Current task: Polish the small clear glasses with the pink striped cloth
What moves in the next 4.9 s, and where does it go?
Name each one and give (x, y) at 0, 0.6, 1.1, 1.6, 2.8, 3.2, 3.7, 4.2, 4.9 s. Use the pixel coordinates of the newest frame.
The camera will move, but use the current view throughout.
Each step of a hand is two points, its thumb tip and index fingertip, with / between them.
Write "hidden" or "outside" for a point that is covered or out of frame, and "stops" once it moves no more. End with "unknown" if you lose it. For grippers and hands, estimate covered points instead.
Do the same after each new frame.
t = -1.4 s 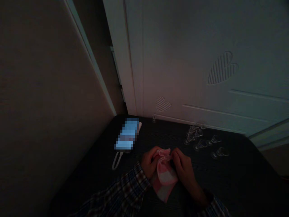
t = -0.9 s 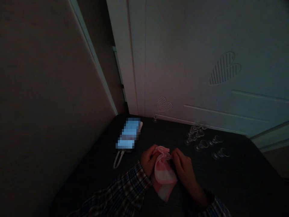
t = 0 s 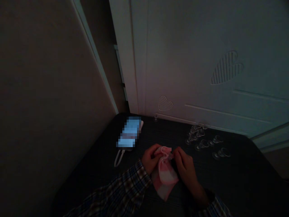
pink striped cloth: (164, 173) (165, 174) (165, 175) (165, 175) (167, 174) (165, 172) (163, 167) (162, 165) (162, 168)
small clear stemmed glass: (170, 156) (171, 157) (171, 158) (168, 158) (171, 155) (169, 153) (165, 151) (166, 150) (169, 155)
left hand: (166, 154)/(166, 152) (168, 157)/(168, 154) (168, 157)/(166, 155) (166, 155)/(169, 154) (170, 159)/(170, 153) (168, 157)/(169, 151) (164, 151)/(162, 141) (160, 153)/(162, 138) (166, 153)/(164, 149)
right hand: (176, 152)/(174, 159) (175, 152)/(174, 160) (175, 152)/(174, 160) (174, 153)/(173, 160) (176, 151)/(175, 158) (173, 152)/(171, 156) (168, 155)/(168, 157) (169, 155)/(169, 157) (168, 157)/(167, 158)

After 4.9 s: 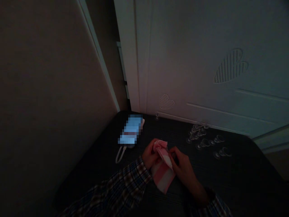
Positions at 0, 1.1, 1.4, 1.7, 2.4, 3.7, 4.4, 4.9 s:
small clear stemmed glass: (170, 153) (169, 151) (170, 148) (170, 148) (171, 150) (171, 153) (172, 146) (170, 148)
left hand: (167, 151)/(165, 147) (161, 144)/(161, 147) (166, 150)/(164, 145) (166, 151)/(166, 144) (166, 152)/(166, 141) (165, 153)/(166, 145) (164, 149)/(164, 141) (166, 150)/(167, 146)
right hand: (169, 155)/(168, 156) (171, 157)/(169, 157) (173, 153)/(172, 155) (172, 153)/(172, 155) (173, 154)/(172, 156) (173, 156)/(172, 157) (175, 151)/(175, 153) (174, 153)/(173, 155)

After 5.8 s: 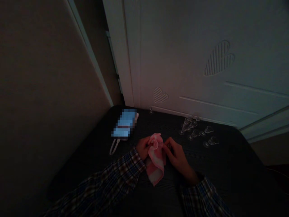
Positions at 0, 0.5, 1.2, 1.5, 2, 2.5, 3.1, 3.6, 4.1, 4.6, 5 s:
left hand: (158, 144)/(160, 137) (158, 144)/(158, 136) (157, 142)/(158, 135) (156, 142)/(157, 135) (156, 140)/(156, 133) (157, 139)/(155, 129) (157, 140)/(157, 136) (159, 142)/(156, 137) (161, 146)/(158, 137) (159, 143)/(159, 136) (159, 143)/(157, 134)

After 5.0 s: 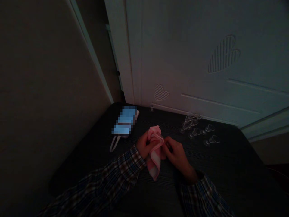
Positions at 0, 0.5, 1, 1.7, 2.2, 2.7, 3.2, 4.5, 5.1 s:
left hand: (160, 141)/(158, 132) (160, 142)/(158, 137) (161, 142)/(158, 138) (160, 142)/(157, 136) stops

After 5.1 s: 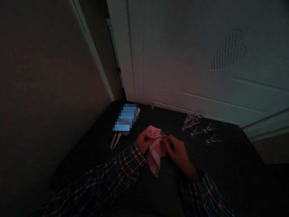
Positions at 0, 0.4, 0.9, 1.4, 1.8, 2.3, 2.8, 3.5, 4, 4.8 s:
right hand: (165, 142)/(165, 145) (165, 141)/(165, 145) (165, 141)/(165, 144) (165, 141)/(165, 145) (165, 141)/(165, 144) (165, 141)/(165, 145) (165, 141)/(164, 143) (169, 139)/(171, 131) (167, 139)/(169, 135) (167, 139)/(168, 135)

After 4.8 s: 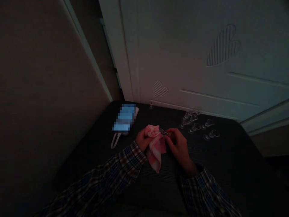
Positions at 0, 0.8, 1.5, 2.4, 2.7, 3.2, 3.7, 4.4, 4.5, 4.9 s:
right hand: (166, 137)/(167, 133) (167, 136)/(165, 135) (166, 137)/(164, 137) (166, 136)/(164, 137) (165, 138)/(163, 139) (166, 136)/(163, 136) (164, 137)/(163, 137) (164, 137)/(165, 143) stops

